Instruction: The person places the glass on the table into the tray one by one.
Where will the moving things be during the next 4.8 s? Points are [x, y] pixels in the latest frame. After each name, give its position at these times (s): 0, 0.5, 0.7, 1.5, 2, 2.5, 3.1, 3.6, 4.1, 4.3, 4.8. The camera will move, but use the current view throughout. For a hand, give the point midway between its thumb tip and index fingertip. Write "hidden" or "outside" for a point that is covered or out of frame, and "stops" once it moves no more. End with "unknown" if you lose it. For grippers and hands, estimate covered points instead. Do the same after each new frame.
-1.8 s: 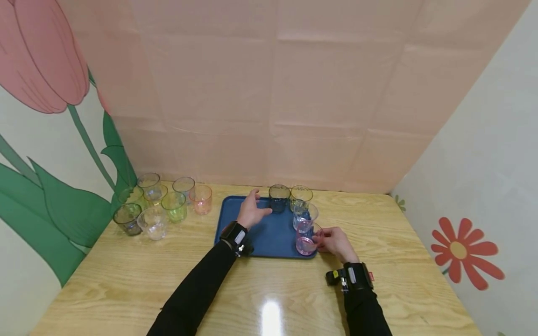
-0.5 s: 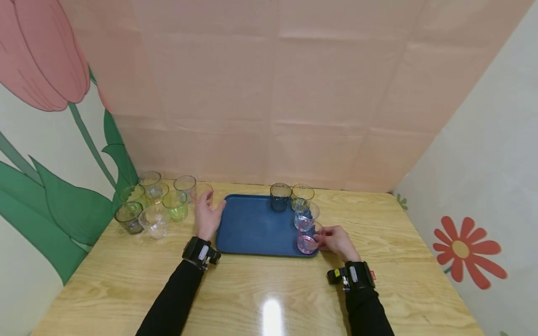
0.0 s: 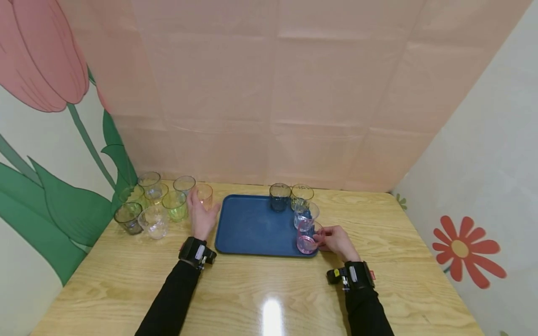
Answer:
pink glass: [202, 198] [205, 196] [205, 197] [206, 196] [210, 198] [216, 200] [230, 201] [241, 203] [255, 207] [260, 208] [272, 212]
left hand: [221, 195] [221, 194] [220, 193] [221, 192] [225, 192] [232, 196] [246, 198] [259, 202] [270, 206] [275, 207] [287, 211]

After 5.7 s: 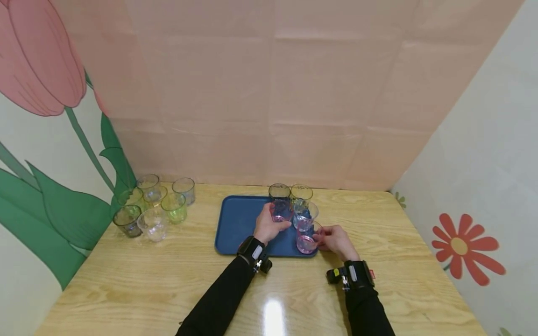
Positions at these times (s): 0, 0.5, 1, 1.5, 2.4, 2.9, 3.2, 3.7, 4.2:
left hand: [296, 213] [296, 213] [291, 214] [274, 211] [232, 203] [200, 200] [180, 203] [171, 212] [177, 216]

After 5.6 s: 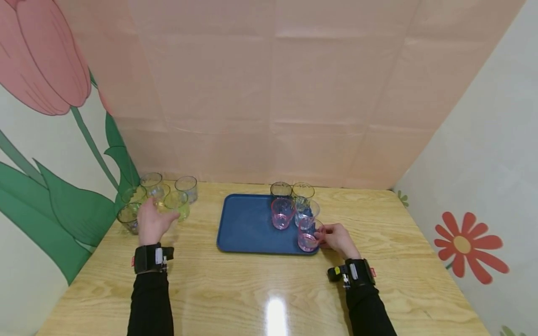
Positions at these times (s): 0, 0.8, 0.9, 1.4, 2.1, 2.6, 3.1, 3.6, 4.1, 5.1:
clear glass: [159, 217] [213, 203] [222, 205] [249, 213] [272, 227] [281, 231] [283, 233] stops
left hand: [181, 204] [232, 197] [241, 200] [268, 211] [290, 225] [296, 230] [296, 230] [297, 231] [293, 231] [223, 195]

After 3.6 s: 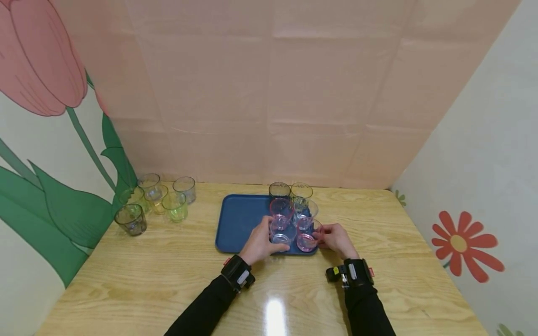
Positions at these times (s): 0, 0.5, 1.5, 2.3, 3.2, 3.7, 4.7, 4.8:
green glass: [175, 207] [175, 207] [175, 207] [175, 207] [174, 205] [175, 206] [195, 204] [199, 205]
left hand: [295, 232] [292, 231] [222, 195] [197, 197] [189, 202] [189, 204] [210, 198] [214, 198]

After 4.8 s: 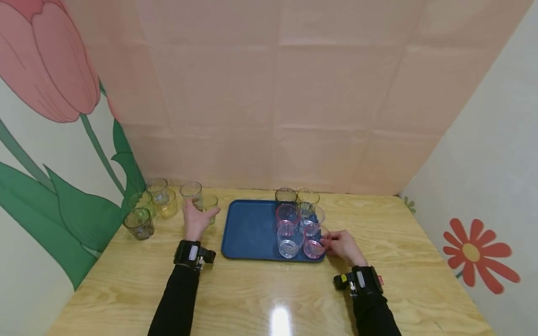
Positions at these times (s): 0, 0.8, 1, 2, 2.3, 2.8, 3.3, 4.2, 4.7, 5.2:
green glass: [206, 209] [233, 205] [241, 205] [257, 202] [260, 204] [263, 202] stops
left hand: [221, 202] [250, 197] [257, 197] [274, 196] [276, 196] [279, 196] [278, 197] [271, 198] [261, 197] [245, 195]

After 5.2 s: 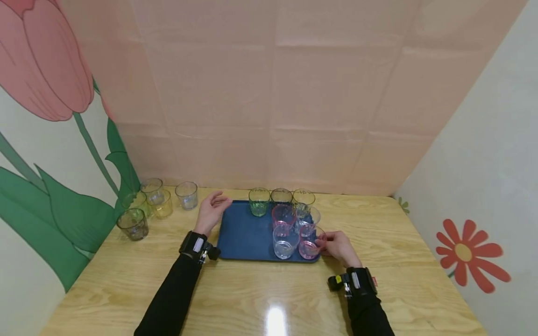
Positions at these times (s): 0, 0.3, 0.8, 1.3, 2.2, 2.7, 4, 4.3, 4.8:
dark gray glass: [133, 224] [133, 224] [133, 224] [133, 224] [133, 224] [133, 222] [141, 209] [151, 208] [173, 205]
left hand: [241, 196] [227, 199] [211, 202] [185, 199] [148, 212] [144, 221] [158, 203] [168, 201] [192, 199]

